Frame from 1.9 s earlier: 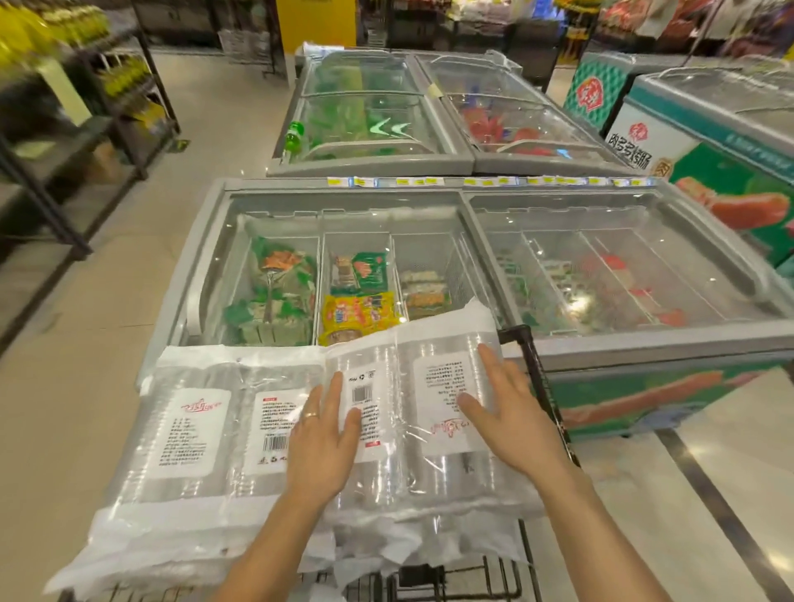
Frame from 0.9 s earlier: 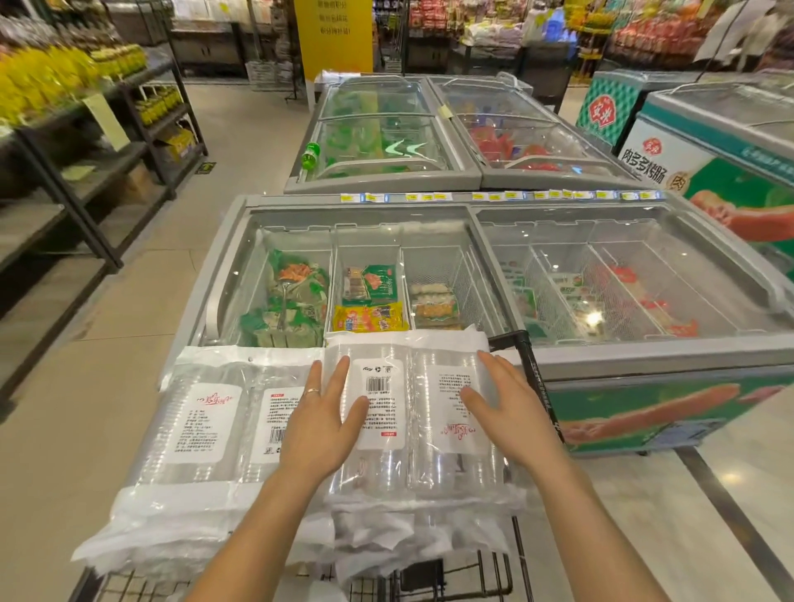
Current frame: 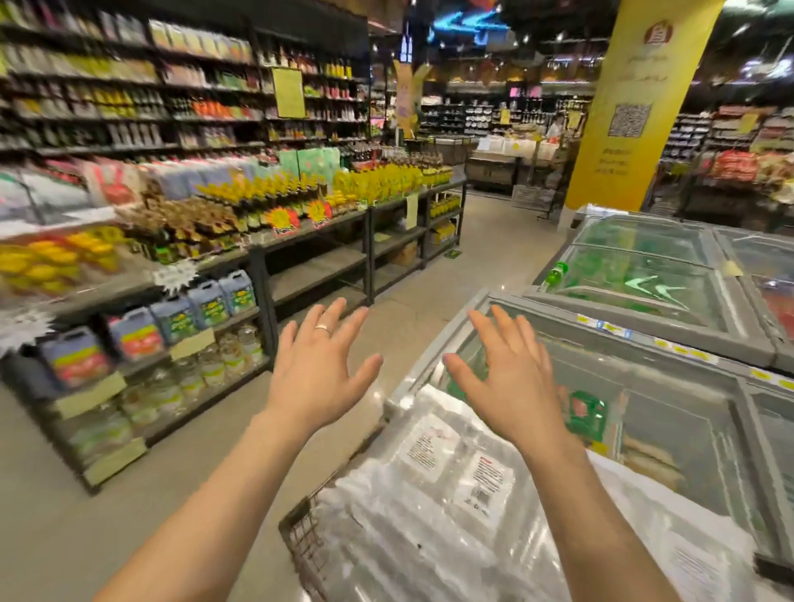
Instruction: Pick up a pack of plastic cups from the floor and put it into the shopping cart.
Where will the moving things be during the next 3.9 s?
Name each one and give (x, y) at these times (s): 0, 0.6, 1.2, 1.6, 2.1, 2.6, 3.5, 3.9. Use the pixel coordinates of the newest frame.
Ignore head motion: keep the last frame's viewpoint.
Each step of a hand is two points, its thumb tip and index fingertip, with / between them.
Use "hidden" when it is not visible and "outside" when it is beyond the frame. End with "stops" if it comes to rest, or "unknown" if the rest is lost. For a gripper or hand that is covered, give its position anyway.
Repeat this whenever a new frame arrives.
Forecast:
left hand: (378, 354)/(363, 307) outside outside outside outside outside outside outside
right hand: (447, 349)/(471, 304) outside outside outside outside outside outside outside

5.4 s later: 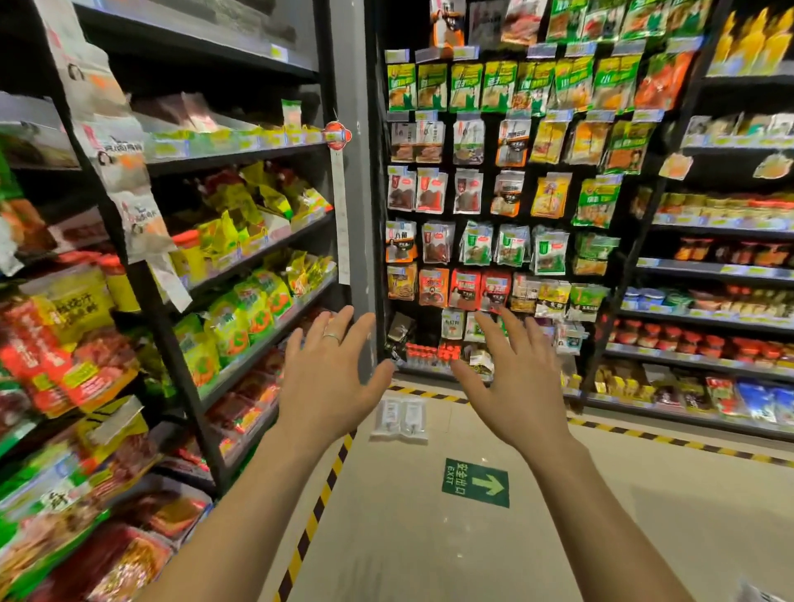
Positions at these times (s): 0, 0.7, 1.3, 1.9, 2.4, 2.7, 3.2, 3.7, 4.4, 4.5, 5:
clear pack of plastic cups with white labels: (401, 418) (401, 418) (401, 418) (401, 418) (401, 418) (401, 418) (400, 416) (434, 384) (500, 294) (505, 277) (555, 197)
left hand: (391, 355)/(372, 308) (431, 257)/(417, 239) (403, 240)/(398, 236) (403, 285)/(396, 282) (397, 346)/(390, 343) (388, 384)/(382, 381) (389, 405)/(382, 399) (421, 370)/(417, 363) (485, 277)/(486, 266) (492, 261)/(493, 248) (541, 184)/(542, 166)
right hand: (457, 355)/(480, 308) (460, 259)/(469, 241) (423, 245)/(432, 237) (422, 287)/(429, 286) (419, 354)/(426, 353) (411, 391)/(418, 386) (412, 409)/(420, 402) (447, 380)/(457, 374) (513, 293)/(529, 285) (519, 275)/(535, 266) (573, 194)/(590, 173)

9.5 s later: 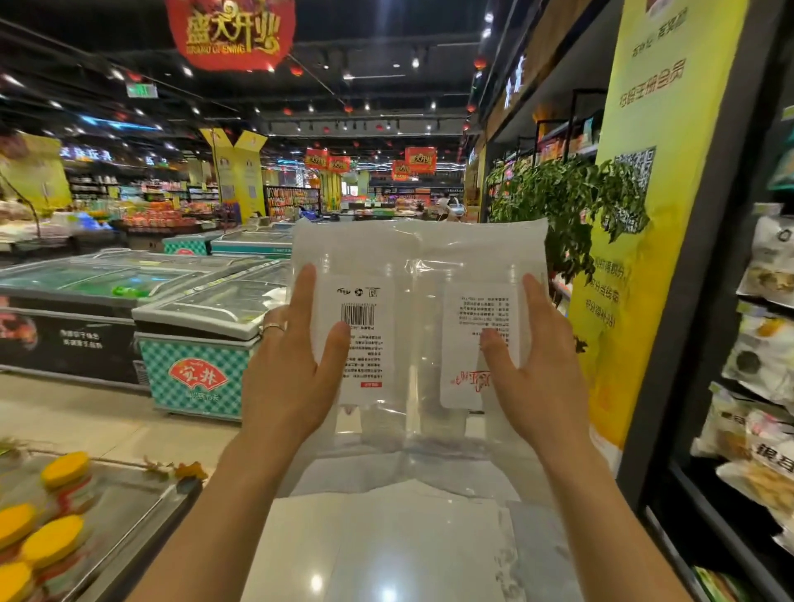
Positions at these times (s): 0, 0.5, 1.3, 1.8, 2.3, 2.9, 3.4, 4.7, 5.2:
clear pack of plastic cups with white labels: (416, 354) (399, 296) (375, 257) (394, 241) (385, 242) (346, 233) (323, 240) (300, 275) (304, 271)
left hand: (347, 317)/(305, 261) (358, 277)/(337, 244) (351, 247)/(340, 227) (377, 235)/(367, 220) (369, 237)/(361, 225) (331, 233)/(323, 223) (308, 244)/(298, 237) (290, 279)/(277, 279) (290, 275)/(277, 276)
right hand: (492, 326)/(533, 272) (443, 279)/(465, 247) (400, 248)/(412, 230) (413, 236)/(422, 222) (400, 238)/(406, 226) (356, 232)/(360, 223) (325, 242)/(325, 235) (303, 277)/(299, 277) (300, 272)/(296, 270)

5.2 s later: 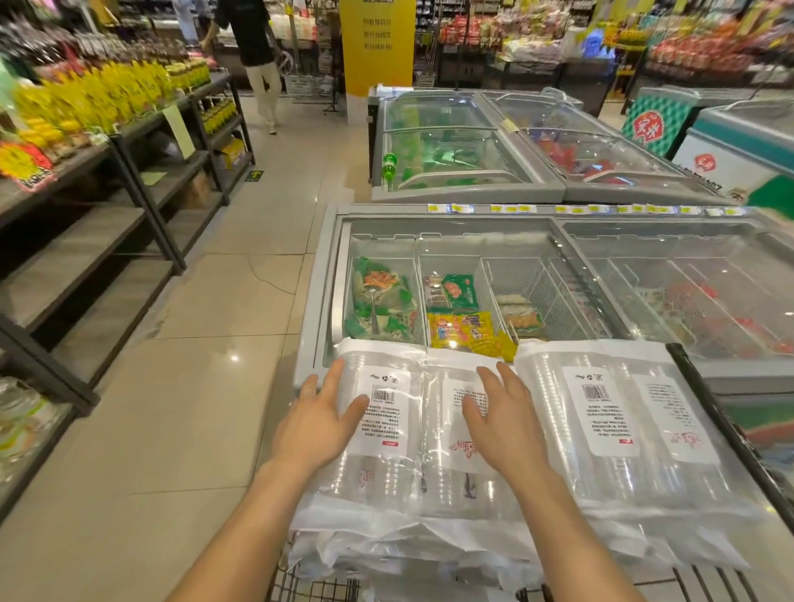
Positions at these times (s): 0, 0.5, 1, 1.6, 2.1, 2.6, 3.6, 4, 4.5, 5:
clear pack of plastic cups with white labels: (422, 428) (399, 444) (399, 444) hidden hidden hidden hidden hidden hidden hidden
left hand: (367, 391)/(339, 352) (271, 337)/(230, 282) outside unknown
right hand: (469, 394)/(482, 363) (365, 324)/(385, 274) outside unknown

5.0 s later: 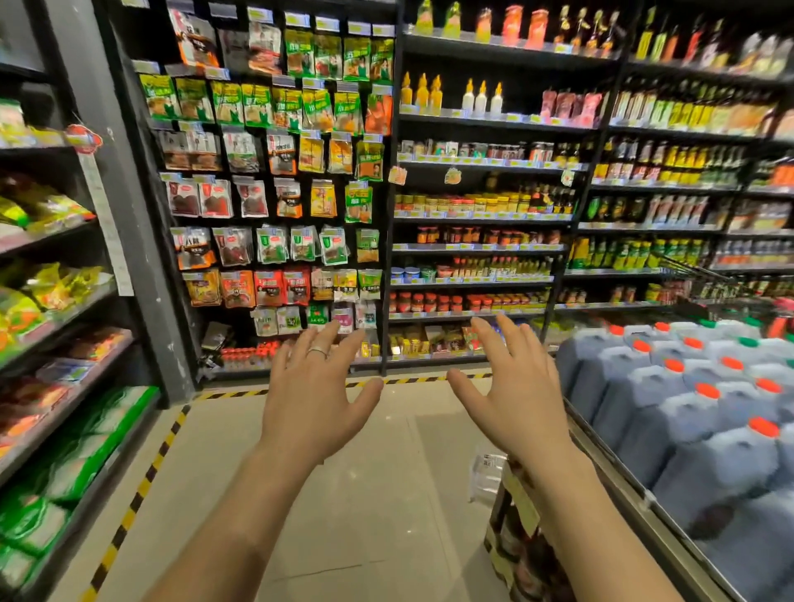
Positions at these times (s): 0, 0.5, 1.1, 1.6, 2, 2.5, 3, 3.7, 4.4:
SUBEI 100-piece pack of plastic cups: (489, 479) (489, 479) (489, 479) (489, 479) (489, 479) (489, 479) (489, 479) (489, 479) (510, 464)
left hand: (380, 374)/(362, 326) (372, 274)/(370, 252) (426, 260)/(424, 244) (473, 249)/(475, 241) (505, 256)/(514, 250) (528, 276)/(545, 279) (541, 335)/(553, 341) (519, 433)/(529, 431) (514, 440)/(522, 436)
right hand: (452, 365)/(475, 313) (418, 281)/(442, 258) (460, 265)/(479, 256) (496, 258)/(515, 254) (521, 265)/(545, 266) (531, 291)/(555, 295) (540, 350)/(560, 359) (506, 461)/(522, 473) (514, 463)/(528, 473)

